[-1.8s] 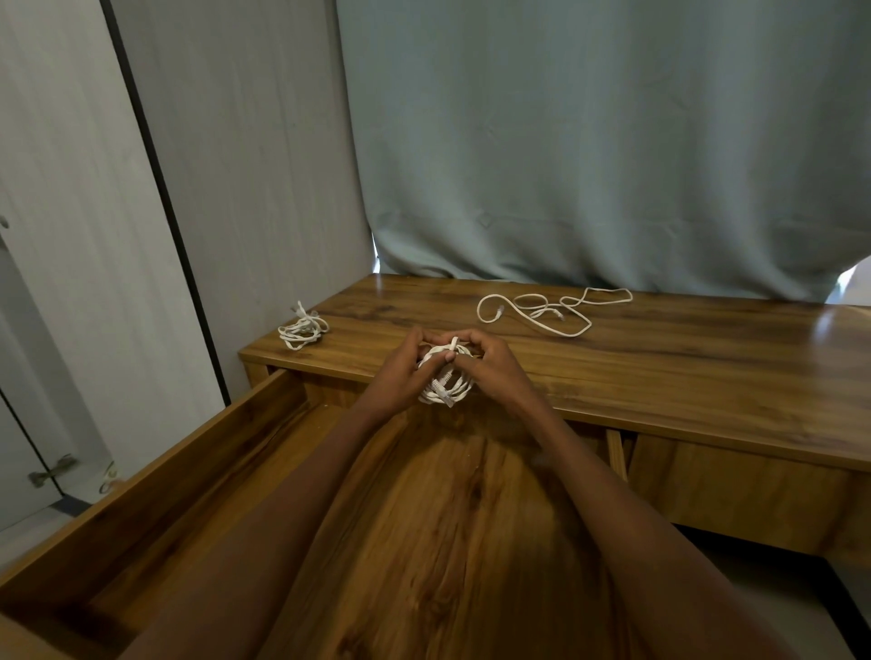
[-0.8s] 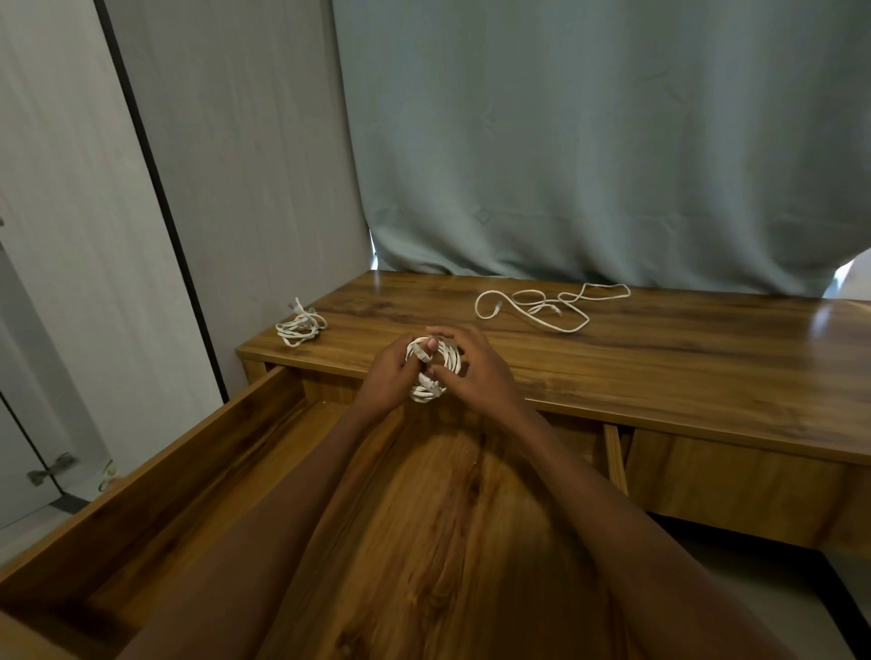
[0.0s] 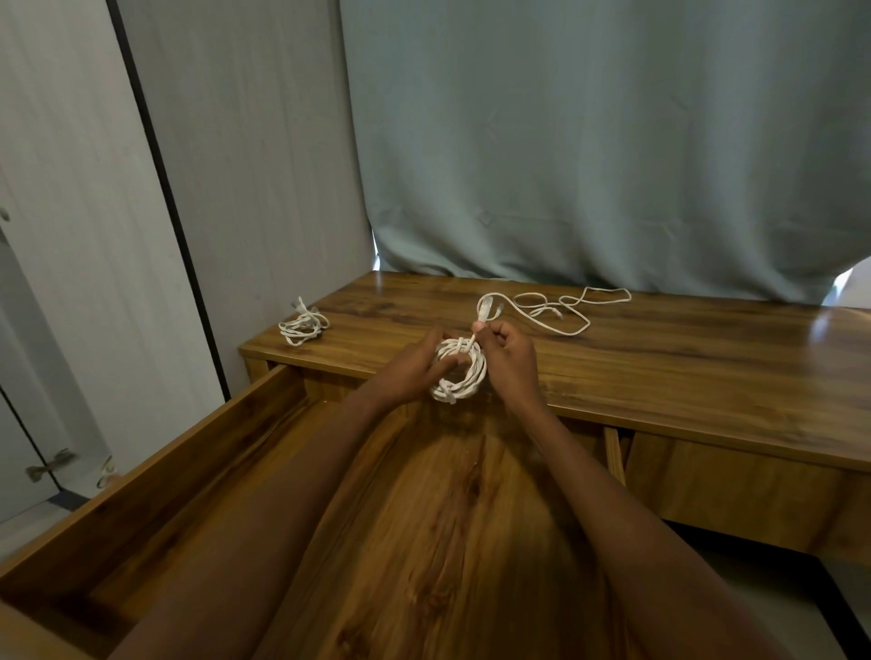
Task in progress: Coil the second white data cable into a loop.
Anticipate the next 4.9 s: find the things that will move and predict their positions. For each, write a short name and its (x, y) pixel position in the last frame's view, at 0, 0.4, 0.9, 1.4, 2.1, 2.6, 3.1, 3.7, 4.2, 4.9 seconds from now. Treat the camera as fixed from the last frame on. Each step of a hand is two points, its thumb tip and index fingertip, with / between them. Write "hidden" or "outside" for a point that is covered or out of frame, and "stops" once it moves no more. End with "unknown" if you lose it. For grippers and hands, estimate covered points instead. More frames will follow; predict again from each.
white data cable: (460, 369) (462, 386) (441, 373) (438, 369) (455, 385) (463, 386) (445, 385) (451, 385) (416, 358) (361, 325)
left hand: (463, 355)/(457, 341) (464, 372)/(466, 356) (444, 352)/(443, 340) (436, 339)/(439, 356) (459, 367)/(449, 362) (467, 373)/(465, 356) (453, 358)/(447, 361) (439, 353)/(438, 347) (411, 340)/(408, 332) (325, 310)/(326, 309)
right hand: (477, 324)/(473, 338) (464, 344)/(463, 352) (443, 374)/(436, 349) (438, 359)/(438, 331) (460, 347)/(455, 361) (469, 342)/(463, 362) (456, 366)/(452, 343) (452, 366)/(442, 350) (421, 338)/(424, 310) (372, 316)/(368, 315)

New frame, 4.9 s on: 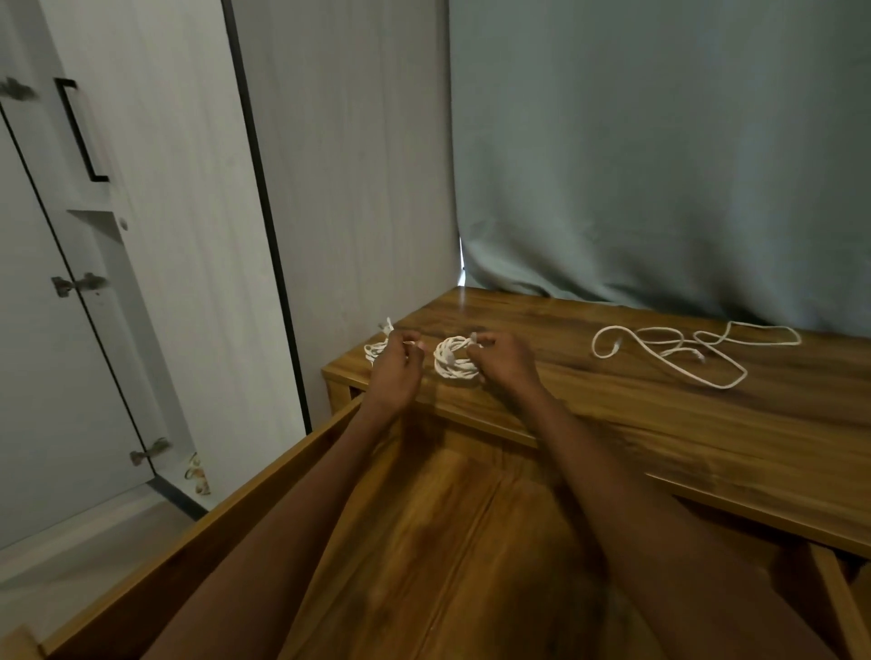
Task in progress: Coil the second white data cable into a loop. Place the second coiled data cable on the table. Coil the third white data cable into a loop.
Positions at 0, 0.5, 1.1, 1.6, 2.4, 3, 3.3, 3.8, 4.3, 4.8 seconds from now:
white data cable: (456, 358) (436, 337) (413, 330) (408, 325) (397, 329) stops
white data cable: (685, 347) (685, 347) (685, 347) (685, 347) (685, 347) (685, 347) (679, 351) (656, 360) (625, 355) (598, 369)
left hand: (419, 341)/(420, 338) (379, 343)/(381, 335) (375, 345)/(378, 336) (370, 344)/(375, 337) (421, 357)/(428, 353) (575, 372)/(576, 370) (604, 370)/(606, 365) (585, 383)/(585, 379) (599, 340)/(609, 377) (507, 294)/(540, 306)
right hand: (469, 348)/(463, 346) (451, 318)/(454, 331) (427, 327)/(420, 333) (425, 319)/(424, 309) (464, 349)/(456, 350) (660, 374)/(663, 343) (673, 388)/(679, 390) (691, 405)/(677, 397) (651, 353)/(639, 351) (591, 390)/(574, 404)

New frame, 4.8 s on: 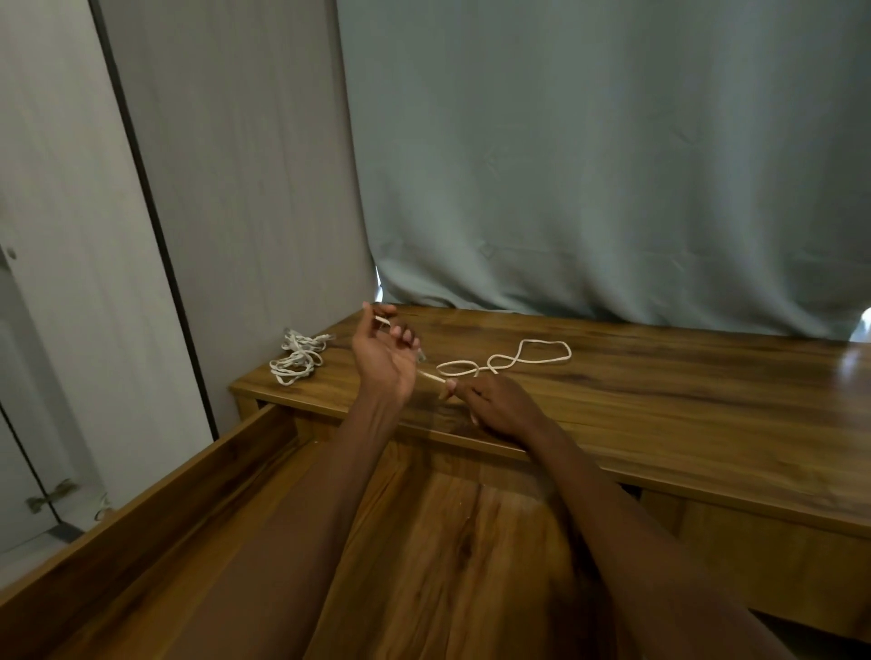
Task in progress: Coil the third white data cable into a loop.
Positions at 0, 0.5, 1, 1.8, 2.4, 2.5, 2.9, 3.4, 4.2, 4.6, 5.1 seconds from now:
white data cable: (470, 365) (471, 386) (465, 390) (472, 383) (475, 368) (459, 372) (368, 320) (430, 385) (417, 348) (338, 325) (433, 347)
left hand: (373, 305)/(397, 313) (440, 349)/(429, 407) (417, 315)/(407, 340) (444, 352)/(434, 396) (424, 307)/(409, 332) (396, 304)/(395, 318) (378, 312)/(386, 331) (445, 356)/(412, 396) (345, 298)/(347, 322) (360, 310)/(363, 351) (428, 331)/(395, 365)
right hand: (453, 381)/(445, 395) (474, 379)/(475, 378) (465, 356)/(454, 375) (473, 362)/(486, 365) (467, 374)/(463, 371) (453, 378)/(452, 378) (432, 385)/(434, 391) (453, 357)/(469, 358) (428, 374)/(422, 371) (444, 370)/(441, 366) (454, 344)/(448, 332)

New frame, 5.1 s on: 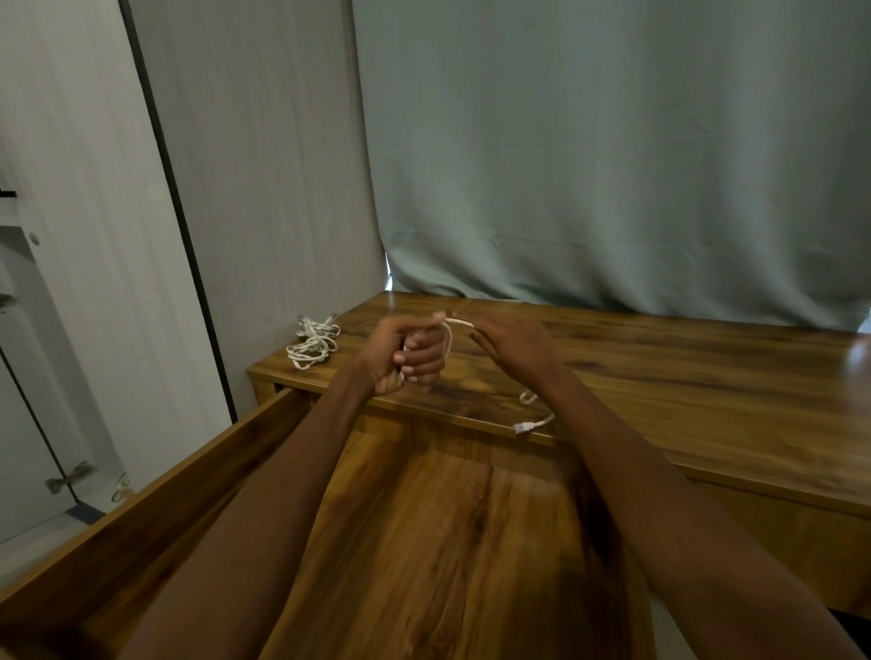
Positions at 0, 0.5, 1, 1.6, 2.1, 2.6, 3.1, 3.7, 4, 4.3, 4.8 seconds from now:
white data cable: (448, 333) (355, 302) (418, 361) (454, 360) (429, 343) (387, 336) (401, 356) (427, 360) (393, 361) (407, 364) (439, 360)
left hand: (449, 315)/(417, 347) (365, 273)/(386, 304) (459, 360)/(427, 396) (460, 357)/(423, 371) (420, 317)/(391, 342) (363, 286)/(357, 315) (401, 308)/(418, 373) (413, 317)/(404, 375) (353, 317)/(382, 345) (363, 323)/(391, 351) (406, 313)/(424, 350)
right hand: (470, 329)/(464, 317) (435, 388)/(423, 389) (490, 332)/(467, 316) (469, 354)/(461, 364) (438, 383)/(448, 369) (448, 354)/(433, 360) (440, 354)/(447, 359) (461, 343)/(461, 333) (436, 377)/(443, 359) (428, 389)/(449, 362) (469, 351)/(464, 331)

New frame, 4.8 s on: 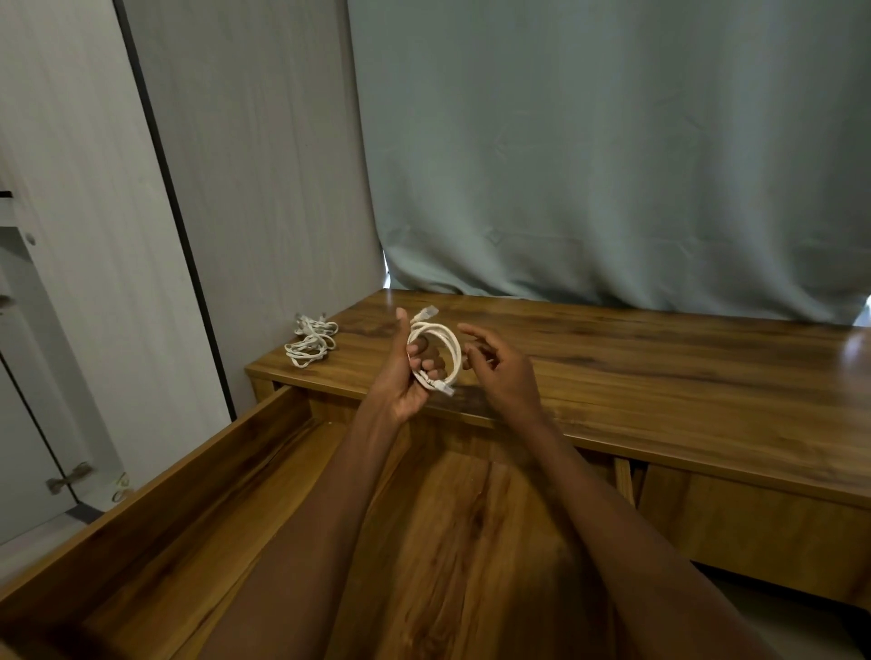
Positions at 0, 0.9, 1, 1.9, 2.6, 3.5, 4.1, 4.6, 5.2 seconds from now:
white data cable: (435, 355) (444, 391) (441, 390) (455, 369) (425, 390) (423, 395) (423, 415) (449, 434) (427, 406)
left hand: (402, 309)/(421, 345) (433, 330)/(440, 385) (428, 328)/(439, 383) (441, 361)/(443, 341) (410, 375)/(416, 359) (410, 383)/(413, 368) (418, 403)/(422, 393) (448, 419)/(447, 404) (423, 386)/(421, 374)
right hand: (466, 346)/(461, 327) (447, 361)/(440, 347) (442, 368)/(437, 348) (479, 351)/(467, 340) (448, 388)/(435, 375) (438, 380)/(426, 370) (426, 375)/(423, 375) (462, 363)/(467, 354) (434, 407)/(423, 393)

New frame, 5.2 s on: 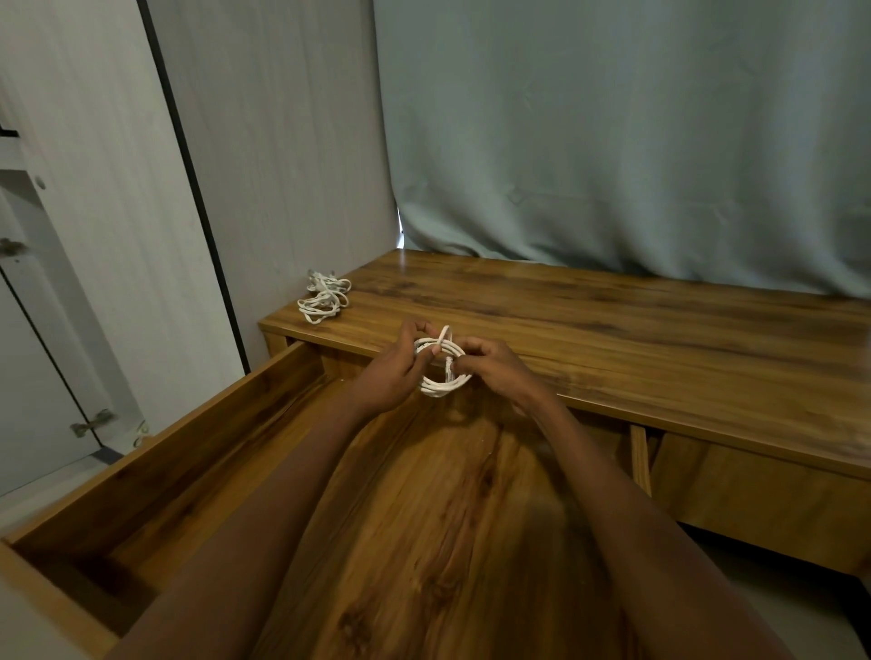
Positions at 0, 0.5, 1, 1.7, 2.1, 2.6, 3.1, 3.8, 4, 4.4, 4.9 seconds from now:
white data cable: (442, 366) (431, 359) (444, 377) (445, 386) (431, 372) (428, 372) (434, 380) (461, 356) (455, 359) (447, 345) (422, 341)
left hand: (438, 345)/(437, 333) (424, 338)/(427, 330) (441, 356)/(442, 360) (443, 367)/(450, 352) (431, 351)/(427, 358) (422, 337)/(420, 366) (428, 335)/(427, 358) (452, 365)/(444, 340) (444, 365)/(440, 338) (432, 348)/(433, 333) (405, 337)/(413, 326)
right hand: (449, 367)/(438, 352) (438, 350)/(432, 334) (455, 327)/(447, 342) (442, 346)/(448, 334) (431, 377)/(419, 348) (422, 363)/(422, 336) (439, 339)/(439, 357) (483, 326)/(463, 345) (472, 329)/(449, 343) (466, 323)/(453, 328) (430, 320)/(422, 324)

